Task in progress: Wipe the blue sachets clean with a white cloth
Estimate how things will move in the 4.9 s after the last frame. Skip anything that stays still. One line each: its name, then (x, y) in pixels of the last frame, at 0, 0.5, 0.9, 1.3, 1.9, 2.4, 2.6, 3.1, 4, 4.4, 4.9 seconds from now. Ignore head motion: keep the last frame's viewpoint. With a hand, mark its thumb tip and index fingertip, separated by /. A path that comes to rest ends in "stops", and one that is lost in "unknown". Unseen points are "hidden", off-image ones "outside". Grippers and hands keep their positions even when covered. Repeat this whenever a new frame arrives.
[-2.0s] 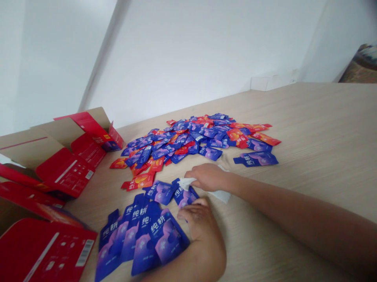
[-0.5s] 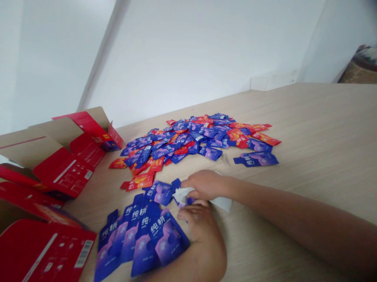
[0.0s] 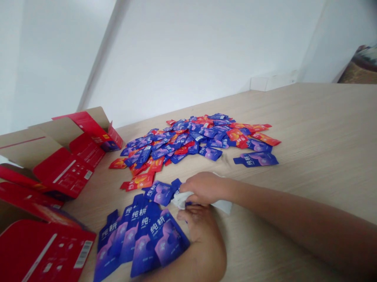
white cloth: (181, 198) (182, 190) (187, 181) (186, 185) (187, 183) (184, 190) (188, 180) (190, 180) (183, 196) (185, 185) (185, 182)
right hand: (188, 199)/(186, 193) (189, 193)/(186, 187) (192, 184)/(188, 178) (192, 189)/(189, 183) (193, 188)/(189, 182) (191, 193)/(188, 187) (194, 183)/(191, 178) (195, 184)/(192, 178) (190, 198)/(188, 192) (191, 190)/(189, 184) (193, 186)/(191, 180)

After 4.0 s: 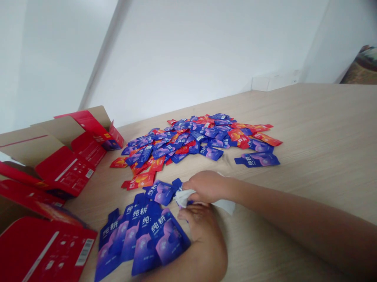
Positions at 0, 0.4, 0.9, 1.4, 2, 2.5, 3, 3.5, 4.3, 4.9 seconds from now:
white cloth: (184, 196) (186, 184) (186, 182) (188, 182) (188, 181) (189, 180) (190, 181) (189, 185) (184, 188) (183, 193)
right hand: (191, 197)/(189, 191) (192, 190)/(190, 183) (193, 185)/(192, 180) (194, 186)/(193, 181) (194, 186)/(191, 180) (194, 186)/(193, 180) (195, 186)/(194, 180) (195, 189)/(193, 183) (191, 192)/(190, 185) (190, 196)/(188, 189)

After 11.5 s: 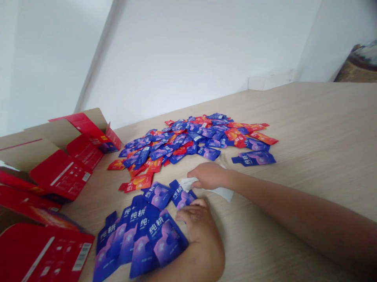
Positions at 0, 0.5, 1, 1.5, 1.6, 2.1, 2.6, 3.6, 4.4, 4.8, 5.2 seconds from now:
white cloth: (187, 183) (183, 190) (182, 194) (181, 197) (184, 189) (180, 196) (180, 202) (182, 189) (180, 200) (179, 190) (182, 187)
left hand: (196, 212)/(195, 206) (194, 212)/(189, 209) (193, 213)/(187, 209) (194, 212)/(189, 207) (195, 211)/(190, 207) (193, 213)/(189, 208) (193, 214)/(188, 209) (194, 212)/(190, 207) (193, 214)/(187, 210) (195, 211)/(190, 209) (194, 213)/(190, 208)
right hand: (193, 187)/(193, 182) (189, 196)/(188, 189) (187, 200)/(186, 193) (188, 201)/(187, 195) (190, 193)/(188, 187) (186, 201)/(185, 194) (185, 203)/(184, 197) (188, 193)/(185, 186) (185, 204)/(185, 197) (187, 195)/(184, 188) (189, 192)/(185, 184)

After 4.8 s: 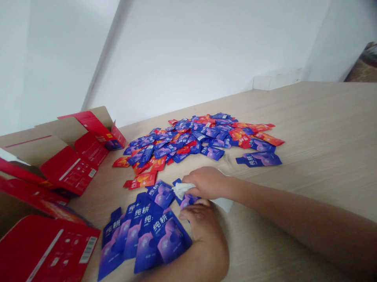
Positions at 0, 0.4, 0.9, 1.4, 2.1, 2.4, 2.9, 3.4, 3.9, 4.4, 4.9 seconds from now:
white cloth: (182, 189) (185, 186) (187, 185) (188, 184) (180, 193) (187, 187) (185, 193) (185, 192) (184, 193) (184, 193) (183, 196)

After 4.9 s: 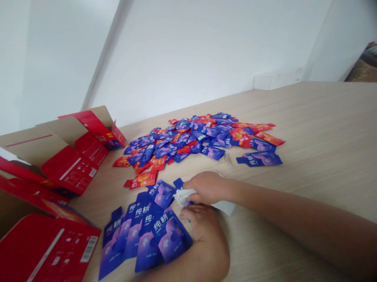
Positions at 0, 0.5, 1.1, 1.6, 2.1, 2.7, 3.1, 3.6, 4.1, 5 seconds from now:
white cloth: (184, 196) (183, 198) (185, 192) (186, 192) (186, 194) (188, 187) (184, 196) (187, 189) (188, 189) (189, 186)
right hand: (189, 200)/(190, 192) (189, 203)/(189, 195) (191, 197)/(191, 190) (191, 197)/(191, 191) (191, 200)/(192, 192) (193, 193)/(193, 185) (189, 203)/(191, 193) (192, 194)/(192, 187) stops

